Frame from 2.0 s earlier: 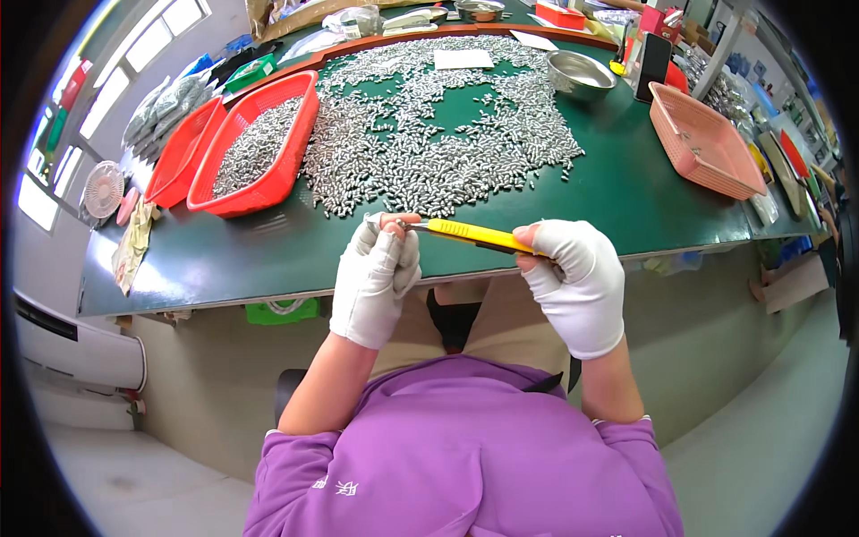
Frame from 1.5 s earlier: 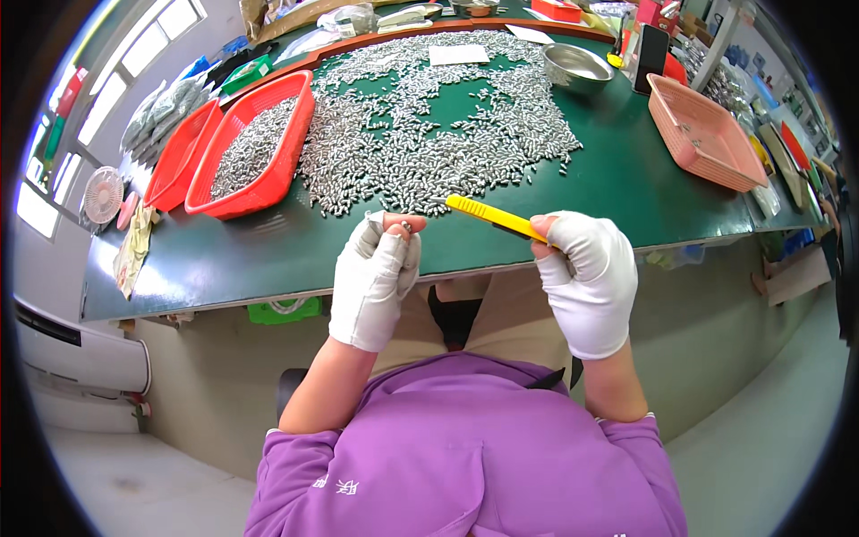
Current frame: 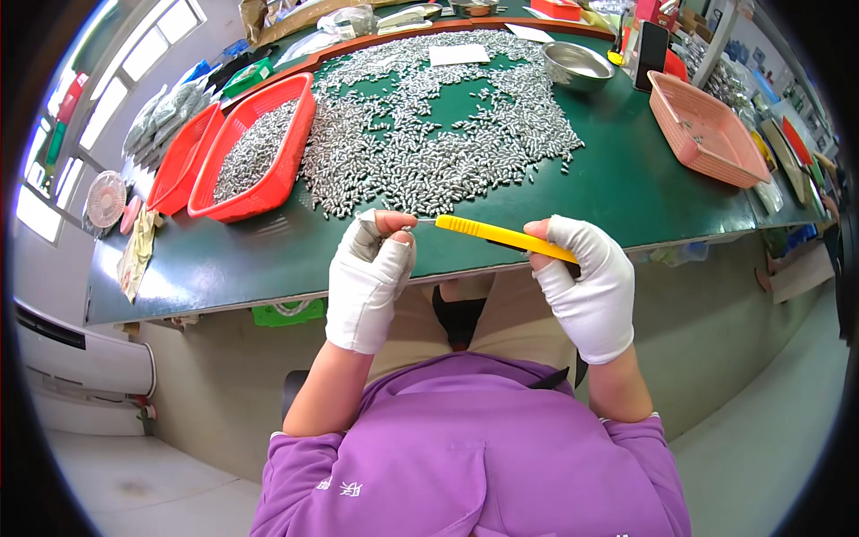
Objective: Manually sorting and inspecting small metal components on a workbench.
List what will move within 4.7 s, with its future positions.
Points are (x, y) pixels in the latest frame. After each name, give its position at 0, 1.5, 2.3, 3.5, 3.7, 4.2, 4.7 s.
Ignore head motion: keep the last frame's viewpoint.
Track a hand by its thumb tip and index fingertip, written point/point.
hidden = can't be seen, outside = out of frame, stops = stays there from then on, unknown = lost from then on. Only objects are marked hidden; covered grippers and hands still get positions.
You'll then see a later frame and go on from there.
yellow utility knife: (502, 236) (615, 163) stops
left hand: (406, 229)/(410, 222) (413, 209)/(420, 205) (428, 207)/(434, 212) (425, 212)/(434, 210) (424, 214)/(431, 204) (439, 215)/(441, 209) (437, 213)/(439, 213)
right hand: (531, 250)/(536, 230) (508, 193)/(505, 186) (473, 198)/(479, 192) (464, 200)/(458, 194) (460, 207)/(458, 198) (456, 202)/(455, 196) (454, 198)/(446, 194)

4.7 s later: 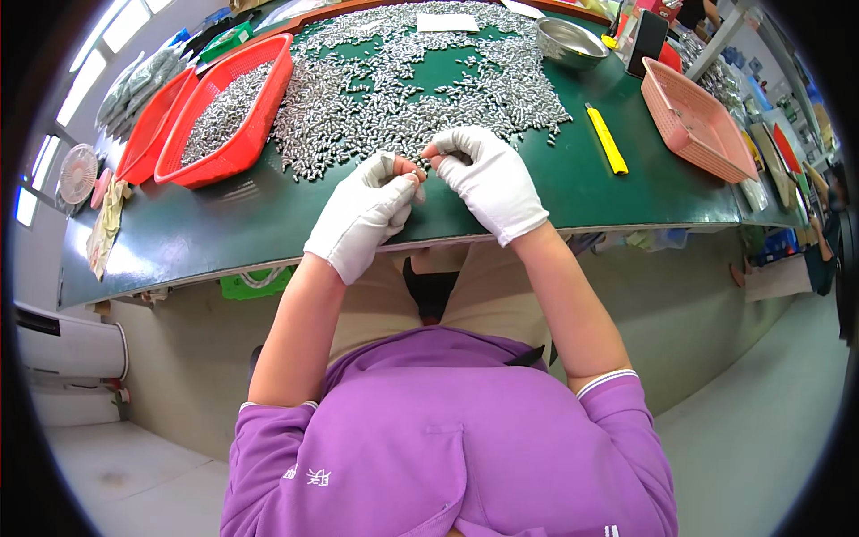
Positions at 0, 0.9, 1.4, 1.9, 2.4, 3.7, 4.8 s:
left hand: (416, 177)/(418, 177) (411, 174)/(417, 170) (406, 169)/(414, 177) (402, 167)/(413, 175) (413, 174)/(413, 171) (396, 165)/(408, 162) (406, 168)/(414, 174)
right hand: (434, 162)/(426, 158) (433, 161)/(431, 157) (428, 171)/(423, 165) (430, 167)/(436, 165) (425, 162)/(421, 162) (434, 164)/(441, 161) (446, 157)/(444, 147)

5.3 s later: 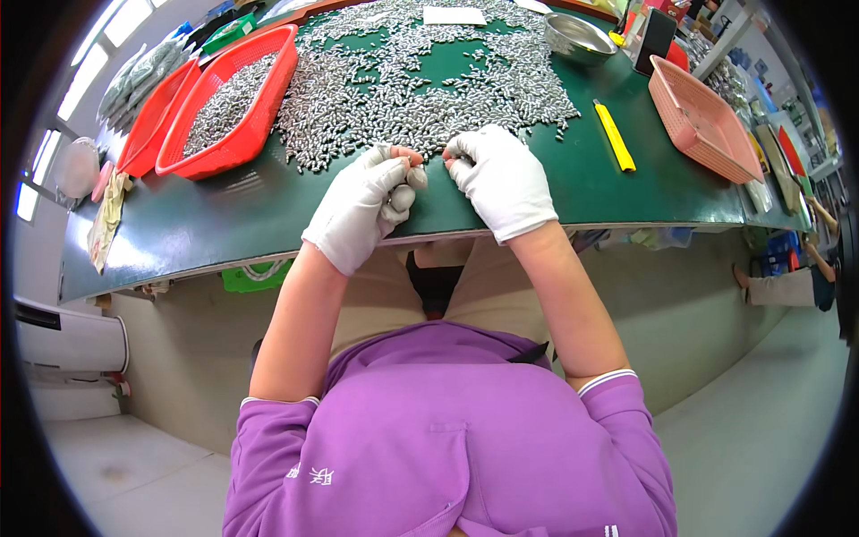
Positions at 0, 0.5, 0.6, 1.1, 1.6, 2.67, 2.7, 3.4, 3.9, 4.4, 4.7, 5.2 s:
left hand: (405, 159)/(416, 158) (409, 161)/(413, 158) (414, 162)/(417, 160) (419, 165)/(426, 163) (402, 152)/(421, 161) (404, 154)/(422, 167) (403, 154)/(421, 167) (414, 160)/(413, 161) (425, 166)/(427, 166) (417, 162)/(419, 167) (405, 154)/(417, 160) (417, 163)/(424, 159)
right hand: (452, 162)/(454, 158) (463, 162)/(461, 156) (461, 159)/(459, 152) (436, 155)/(430, 150) (445, 159)/(444, 155) (455, 156)/(457, 151) (455, 156)/(457, 152) (471, 156)/(471, 149) (437, 160)/(434, 155) (437, 158)/(434, 150) (487, 140)/(483, 135) (467, 148)/(467, 142)

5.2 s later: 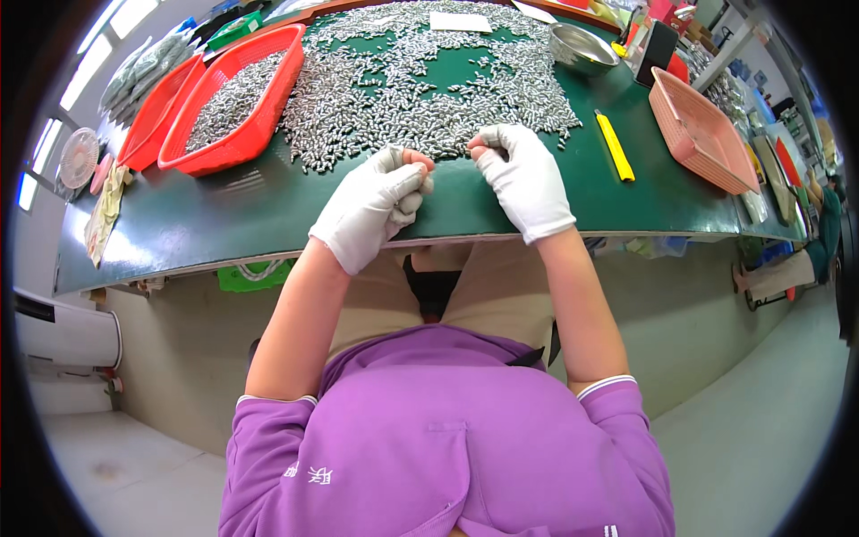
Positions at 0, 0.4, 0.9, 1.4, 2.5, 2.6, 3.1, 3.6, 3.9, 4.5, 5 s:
yellow utility knife: (615, 146) (615, 146) (615, 146) (615, 146) (615, 146) (615, 146) (609, 143) (522, 216) (477, 257) (458, 253) (458, 250)
small silver metal part: hidden (433, 166) (434, 163) (434, 164) hidden hidden hidden (422, 219) stops
left hand: (424, 167)/(430, 164) (428, 167)/(431, 165) (427, 173)/(423, 172) (419, 162)/(425, 167) (229, 76)/(227, 80) (229, 69)/(225, 71) (404, 208)/(400, 202) (407, 217)/(412, 207) (404, 217)/(404, 209) stops
right hand: (472, 154)/(473, 148) (434, 169)/(433, 161) (435, 169)/(434, 160) (436, 175)/(428, 158) (446, 173)/(442, 158) (486, 156)/(480, 138) (615, 155)/(623, 154) (524, 242)/(532, 197) (495, 285)/(483, 231) (482, 281)/(464, 235) (479, 282)/(462, 233)

